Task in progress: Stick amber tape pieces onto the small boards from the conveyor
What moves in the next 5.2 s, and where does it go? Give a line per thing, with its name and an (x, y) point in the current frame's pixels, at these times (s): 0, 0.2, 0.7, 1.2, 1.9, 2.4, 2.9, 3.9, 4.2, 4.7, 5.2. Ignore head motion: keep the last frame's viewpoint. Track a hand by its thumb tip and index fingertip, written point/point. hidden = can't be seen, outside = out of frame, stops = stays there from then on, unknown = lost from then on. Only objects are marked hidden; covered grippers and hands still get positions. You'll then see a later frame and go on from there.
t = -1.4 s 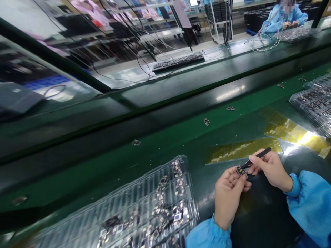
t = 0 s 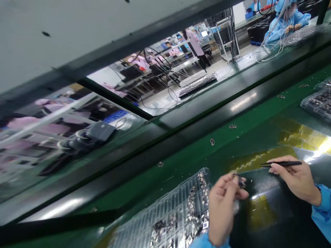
black tweezers: (282, 164) (280, 166) (272, 175) (272, 170) (276, 184) (277, 184) (279, 160) (272, 168) (272, 168) (273, 169) (273, 170)
small circuit board: (240, 182) (199, 154) hidden hidden (150, 176) stops
small circuit board: (212, 142) (212, 142) (214, 140) (215, 139) (289, 238) (288, 235) (249, 192) (257, 180) stops
left hand: (235, 175)/(236, 175) (200, 154)/(199, 153) (213, 144)/(206, 146) (206, 139)/(203, 141) (278, 241)/(283, 242) (276, 238)/(283, 240) (257, 195)/(252, 185) (265, 182)/(263, 177) (265, 182)/(264, 177) (260, 180)/(265, 178) (263, 182)/(264, 177)
right hand: (273, 165)/(270, 162) (272, 168)/(269, 166) (265, 178)/(263, 174) (263, 171)/(262, 170) (271, 191)/(274, 190) (270, 195)/(275, 190) (274, 159)/(276, 161) (264, 167)/(267, 170) (264, 167)/(267, 169) (264, 169)/(267, 172) (265, 170)/(268, 173)

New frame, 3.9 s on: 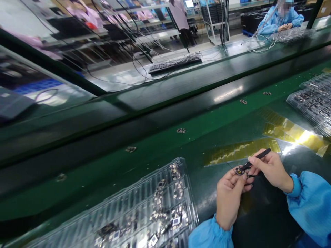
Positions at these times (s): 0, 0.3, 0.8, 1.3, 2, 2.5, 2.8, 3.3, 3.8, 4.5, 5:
black tweezers: (256, 159) (256, 159) (257, 161) (257, 162) (270, 151) (266, 157) (264, 154) (262, 156) (256, 179) (259, 170) (265, 155)
small circuit board: (241, 172) (242, 172) (243, 173) (242, 172) (244, 174) (189, 127) stops
small circuit board: (181, 130) (181, 130) (181, 130) (181, 130) (181, 130) (169, 138) (162, 142) (152, 148) hidden hidden hidden
left hand: (248, 174)/(245, 169) (247, 174)/(245, 169) (242, 172)/(246, 170) (245, 174)/(246, 169) (240, 170)/(240, 170) (168, 135)/(165, 134) (144, 153)/(156, 145) (154, 143)/(150, 136) (252, 238)/(259, 230) (248, 235)/(256, 227) unknown
right hand: (248, 158)/(250, 161) (248, 158)/(251, 161) (249, 161)/(251, 163) (249, 161)/(252, 165) (261, 152)/(259, 153) (259, 156)/(255, 158) (257, 155)/(252, 154) (254, 160)/(254, 162) (252, 186)/(255, 185) (251, 177)/(256, 175) (259, 154)/(260, 157)

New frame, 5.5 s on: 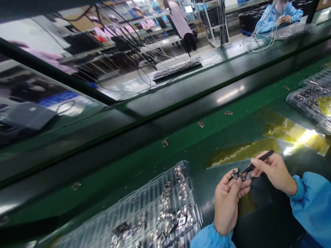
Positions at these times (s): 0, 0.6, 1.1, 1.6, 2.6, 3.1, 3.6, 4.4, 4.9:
black tweezers: (258, 162) (255, 164) (255, 165) (255, 166) (269, 163) (268, 164) (268, 165) (258, 181) (258, 181)
small circuit board: (238, 176) (236, 175) (237, 175) (236, 176) (193, 180) hidden hidden (152, 159) (152, 159)
small circuit board: (201, 125) (201, 125) (201, 125) (201, 125) (201, 125) (201, 125) (227, 166) (269, 234) (268, 228)
left hand: (243, 177)/(236, 172) (243, 176)/(238, 172) (242, 176)/(237, 172) (243, 176)/(237, 173) (204, 173)/(198, 171) (164, 143)/(162, 143) (173, 138)/(168, 136) (255, 240)/(260, 237) (253, 237)/(259, 237)
right hand: (251, 159)/(253, 162) (248, 164)/(251, 166) (248, 164)/(251, 167) (247, 166)/(250, 168) (260, 165)/(258, 161) (259, 168)/(256, 164) (258, 169)/(255, 163) (254, 188)/(255, 187) (250, 192)/(257, 188)

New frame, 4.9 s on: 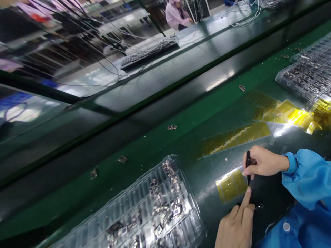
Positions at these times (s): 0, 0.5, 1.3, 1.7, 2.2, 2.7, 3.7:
black tweezers: (248, 166) (253, 140) (243, 147) (242, 147) (243, 148) (243, 150) (251, 153)
small circuit board: (259, 206) (205, 182) (223, 162) (221, 163) (220, 163) (219, 166) (141, 134)
small circuit board: (172, 127) (172, 127) (172, 127) (172, 127) (172, 127) (172, 127) (126, 154)
left hand: (246, 214)/(253, 212) (219, 181)/(215, 174) (233, 160)/(229, 159) (234, 160)/(229, 159) (234, 162)/(228, 158) (227, 161)/(227, 158) (143, 146)/(139, 143)
right hand: (240, 178)/(247, 172) (245, 140)/(248, 141) (234, 146)/(237, 148) (233, 147)/(237, 148) (234, 150)/(236, 152) (234, 151)/(236, 152) (242, 157)/(239, 153)

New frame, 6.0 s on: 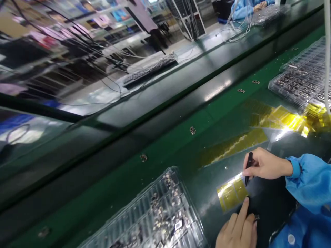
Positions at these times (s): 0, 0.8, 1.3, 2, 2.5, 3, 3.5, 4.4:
black tweezers: (249, 167) (249, 175) (249, 170) (243, 152) (243, 156) (242, 157) (243, 157) (255, 153)
small circuit board: (257, 218) (253, 215) (252, 213) (220, 174) (220, 174) (220, 174) (222, 174) (211, 184)
left hand: (251, 222)/(254, 219) (248, 221)/(251, 217) (247, 219)/(252, 217) (233, 171)/(230, 166) (232, 172)/(228, 166) (232, 172)/(229, 167) (232, 172)/(229, 167) (228, 173)/(225, 172)
right hand: (242, 176)/(247, 173) (245, 184)/(247, 180) (242, 183)/(248, 176) (238, 150)/(242, 152) (235, 158)/(239, 158) (234, 158)/(239, 159) (234, 159)/(239, 159) (247, 156)/(245, 153)

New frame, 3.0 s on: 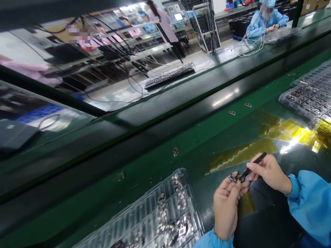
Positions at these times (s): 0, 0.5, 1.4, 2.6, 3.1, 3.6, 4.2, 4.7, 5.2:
black tweezers: (253, 166) (253, 166) (266, 162) (249, 164) (258, 163) (258, 173) (255, 170) (260, 155) (255, 163)
small circuit board: (235, 179) (237, 179) (228, 187) hidden (171, 155) stops
small circuit board: (176, 152) (176, 152) (176, 152) hidden hidden hidden (260, 208) (232, 200) (229, 180)
right hand: (245, 166)/(249, 168) (245, 166)/(249, 168) (258, 165)/(256, 162) (240, 168)/(240, 163) (250, 166)/(248, 164) (251, 178)/(254, 179) (247, 175)/(252, 174) (254, 153)/(257, 156) (249, 163)/(250, 165)

